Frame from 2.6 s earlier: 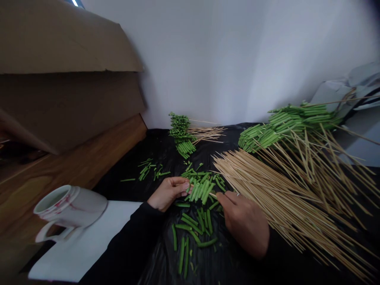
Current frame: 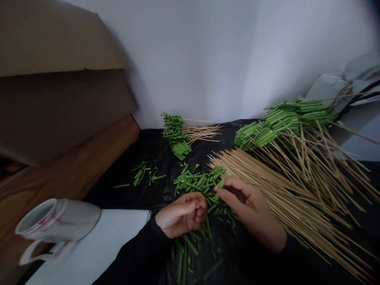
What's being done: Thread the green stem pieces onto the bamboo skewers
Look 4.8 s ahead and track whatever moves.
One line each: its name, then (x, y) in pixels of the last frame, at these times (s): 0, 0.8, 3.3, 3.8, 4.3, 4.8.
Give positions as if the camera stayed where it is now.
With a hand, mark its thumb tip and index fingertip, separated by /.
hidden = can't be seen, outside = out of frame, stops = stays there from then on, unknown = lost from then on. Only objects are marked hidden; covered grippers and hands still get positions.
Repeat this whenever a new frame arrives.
green stem piece: (220, 185) (215, 195) hidden hidden hidden hidden
left hand: (195, 204)/(203, 208) (194, 200)/(193, 208) unknown
right hand: (217, 190)/(220, 199) (216, 197)/(207, 196) (164, 250)/(161, 257) (167, 240)/(173, 261) (209, 180)/(208, 217) (236, 184)/(239, 187)

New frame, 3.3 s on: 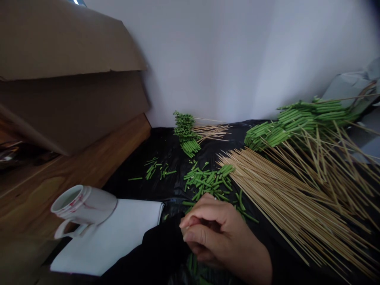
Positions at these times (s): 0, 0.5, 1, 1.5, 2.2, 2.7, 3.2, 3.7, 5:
bamboo skewer with green stem pieces: (226, 170) (226, 170) (226, 170) (226, 170) (224, 167) (224, 167) (228, 160) (213, 178) (215, 180)
right hand: (183, 230)/(181, 236) (187, 221)/(192, 240) (224, 172)/(222, 206) (246, 182)/(249, 185) (250, 178)/(251, 181) (251, 178)/(249, 180) (253, 176)/(249, 174) (243, 193)/(233, 186) (243, 195)/(234, 190)

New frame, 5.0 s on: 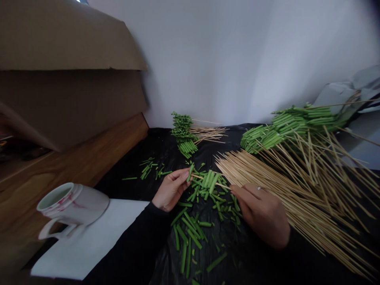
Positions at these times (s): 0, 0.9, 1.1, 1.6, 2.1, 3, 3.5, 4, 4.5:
green stem piece: (191, 173) (193, 171) (193, 172) (195, 174) (196, 175) (197, 176) (195, 175) (196, 176) (198, 177)
left hand: (190, 174)/(191, 170) (193, 175)/(193, 174) (194, 175)/(194, 175) (196, 177)/(196, 177) (197, 178)/(197, 179) (198, 178)/(199, 181) (186, 167)/(197, 178) (197, 177)/(198, 179) (198, 178)/(199, 183)
right hand: (238, 195)/(230, 190) (236, 196)/(230, 195) (238, 195)/(231, 197) (237, 196)/(232, 199) (237, 195)/(233, 201) (235, 197)/(233, 205) (233, 195)/(231, 201) (232, 199)/(230, 206) (233, 199)/(231, 208)

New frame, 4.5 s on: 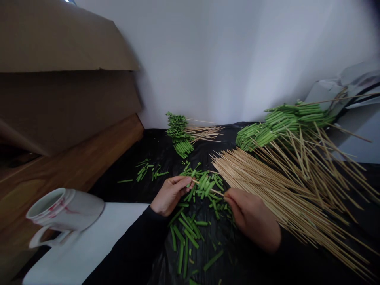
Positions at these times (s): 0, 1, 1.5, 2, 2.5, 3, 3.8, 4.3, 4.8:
bamboo skewer with green stem pieces: (205, 186) (206, 187) (206, 187) (205, 185) (207, 177) (205, 179) (204, 182) (203, 183) (202, 186)
green stem piece: hidden hidden hidden hidden (182, 205) (183, 206) (183, 171) (185, 170) (185, 174)
left hand: (193, 178)/(195, 183) (195, 180)/(196, 183) (195, 180)/(197, 183) (195, 179)/(196, 186) (185, 174)/(178, 191) (181, 209)/(181, 206) (182, 176)/(185, 170) (183, 177)/(183, 174) (185, 179)/(185, 177)
right hand: (228, 198)/(227, 206) (231, 201)/(228, 209) (231, 201)/(229, 209) (227, 196)/(224, 203) (230, 190)/(225, 195) (228, 192)/(224, 196) (227, 195)/(219, 193) (228, 198)/(219, 195) (229, 200)/(220, 202)

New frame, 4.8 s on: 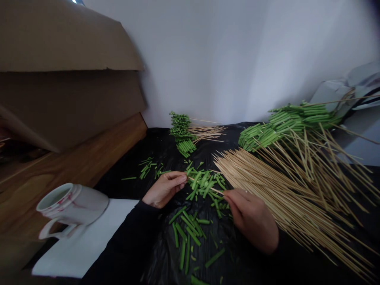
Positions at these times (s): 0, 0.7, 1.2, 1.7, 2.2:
green stem piece: (188, 173) (190, 176) (191, 177) stops

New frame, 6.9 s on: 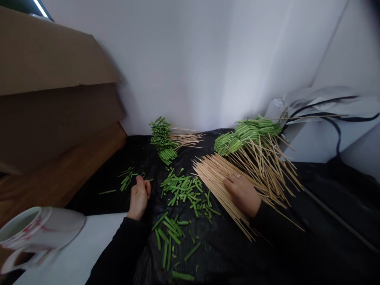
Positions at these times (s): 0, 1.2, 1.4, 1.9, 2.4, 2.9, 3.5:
bare bamboo skewer: hidden hidden hidden (243, 161) (228, 179) (216, 186) (214, 188)
left hand: (141, 176)/(148, 195) (151, 195)/(156, 196) (151, 197)/(154, 199) (161, 188)/(167, 188) (165, 180)/(170, 189) (173, 187)/(176, 187) (179, 204)/(173, 200)
right hand: (232, 187)/(227, 189) (215, 184)/(218, 185) (216, 180)/(217, 182) (223, 176)/(220, 182) (216, 180)/(211, 181) (209, 187)/(201, 182) (207, 189)/(200, 184)

